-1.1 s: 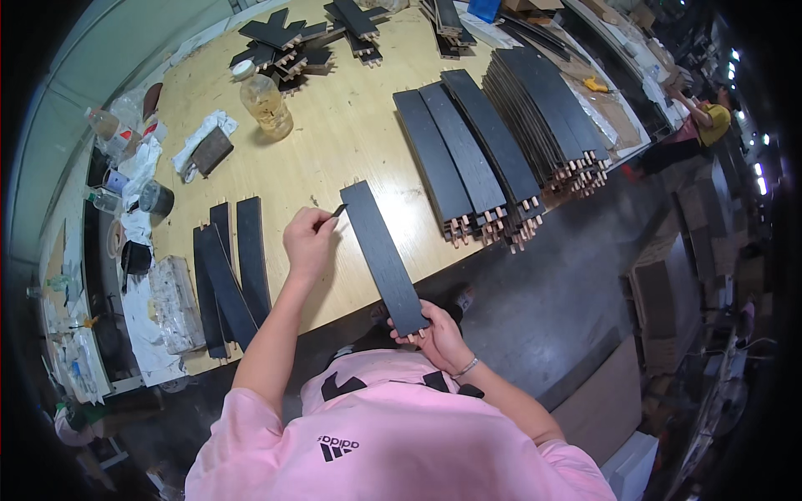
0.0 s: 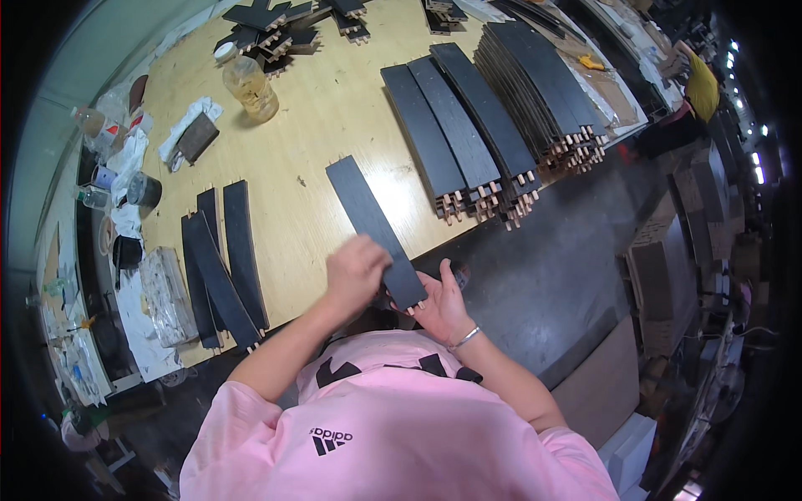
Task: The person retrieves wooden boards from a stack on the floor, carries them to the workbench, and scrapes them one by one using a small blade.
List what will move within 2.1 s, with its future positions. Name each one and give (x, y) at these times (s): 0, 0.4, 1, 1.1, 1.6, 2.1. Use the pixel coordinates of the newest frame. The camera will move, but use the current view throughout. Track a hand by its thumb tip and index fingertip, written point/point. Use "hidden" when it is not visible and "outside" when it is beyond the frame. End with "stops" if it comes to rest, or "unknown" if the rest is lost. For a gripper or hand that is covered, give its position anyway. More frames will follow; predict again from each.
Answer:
black wooden board with dowel ends: (376, 232) (385, 245) (396, 254) (393, 254) (443, 240) (465, 206)
small scraping blade: (356, 201) (366, 205) (354, 179) (337, 174) (375, 222) (406, 252)
left hand: (385, 268)/(383, 270) (360, 211)/(352, 212) (343, 182)/(337, 182) (333, 181)/(327, 181) (350, 211)/(352, 212) (389, 254)/(389, 251)
right hand: (445, 258)/(398, 271) (422, 294)/(409, 292) (434, 304)/(422, 303) (435, 304)/(422, 303) (485, 304)/(469, 301) (505, 280)/(490, 274)

